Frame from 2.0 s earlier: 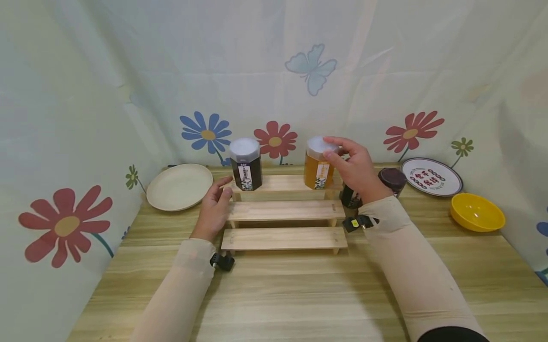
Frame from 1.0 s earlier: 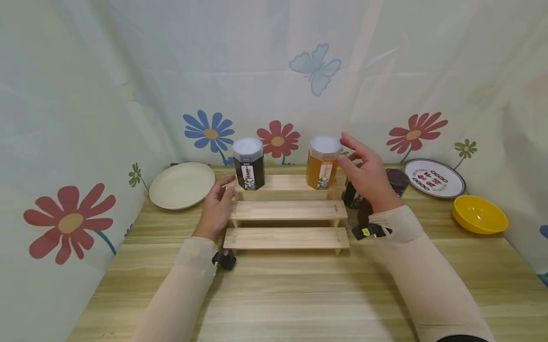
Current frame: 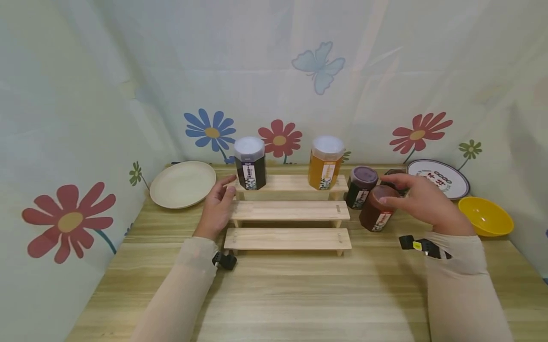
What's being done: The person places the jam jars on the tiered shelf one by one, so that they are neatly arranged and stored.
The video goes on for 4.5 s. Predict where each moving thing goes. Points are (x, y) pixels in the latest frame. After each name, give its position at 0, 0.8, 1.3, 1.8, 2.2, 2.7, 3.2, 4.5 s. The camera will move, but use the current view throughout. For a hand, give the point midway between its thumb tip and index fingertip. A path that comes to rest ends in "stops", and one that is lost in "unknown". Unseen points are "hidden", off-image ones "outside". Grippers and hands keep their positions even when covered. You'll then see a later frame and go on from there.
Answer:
red jam jar: (378, 208) (379, 210) (379, 212) (382, 211) (369, 208) (349, 203) (348, 200) (324, 201)
right hand: (371, 188) (371, 200) (372, 203) (372, 200) (365, 196) (344, 191) (344, 187) (319, 187)

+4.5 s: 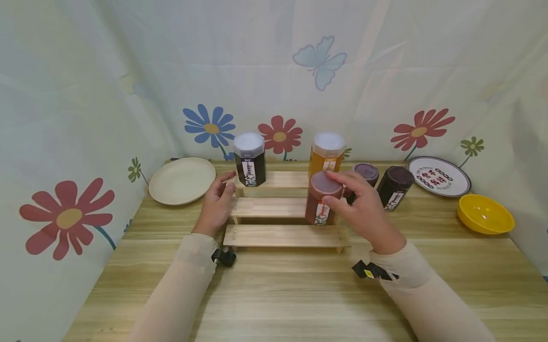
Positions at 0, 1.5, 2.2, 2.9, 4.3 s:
red jam jar: (324, 199) (295, 194) (291, 193) stops
right hand: (319, 184) (290, 179) (291, 179) (295, 178) (387, 166)

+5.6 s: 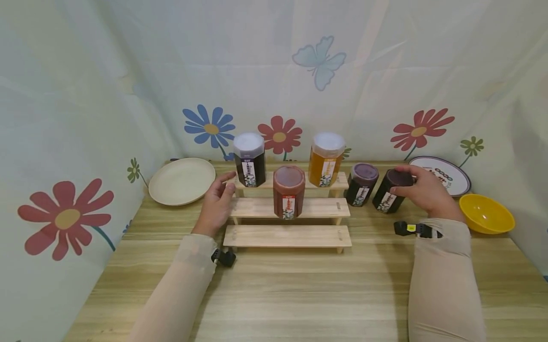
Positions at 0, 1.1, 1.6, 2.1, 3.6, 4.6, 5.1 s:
dark purple jam jar: (392, 192) (378, 215) (352, 227) (328, 224) (306, 228) (293, 231) (291, 232)
right hand: (383, 178) (365, 200) (341, 212) (321, 214) (304, 219) (290, 224) (287, 224)

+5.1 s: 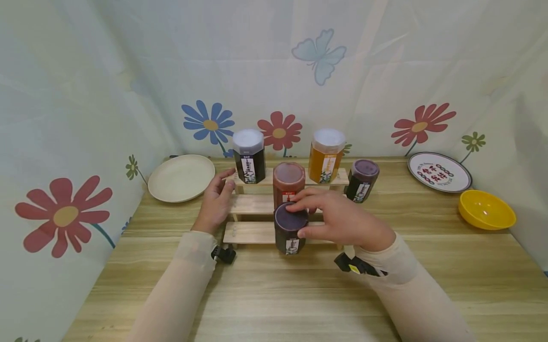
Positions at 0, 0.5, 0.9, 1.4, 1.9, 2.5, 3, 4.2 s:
dark purple jam jar: (291, 229) (289, 229) (283, 229) (272, 228) (265, 226) (261, 223) (256, 221) (249, 220)
right hand: (287, 221) (284, 221) (278, 221) (267, 220) (261, 217) (258, 218) (256, 214) (256, 221)

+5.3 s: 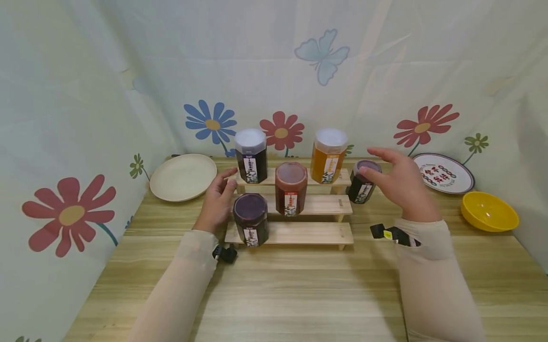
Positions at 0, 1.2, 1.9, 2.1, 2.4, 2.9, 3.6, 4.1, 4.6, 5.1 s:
dark jam jar with lighter purple lid: (364, 182) (363, 183) (364, 185) (364, 184) (365, 185) (368, 187) (374, 202) (355, 217) (342, 220) (337, 221)
right hand: (355, 158) (354, 169) (353, 171) (353, 171) (354, 172) (357, 171) (362, 187) (344, 204) (330, 208) (327, 211)

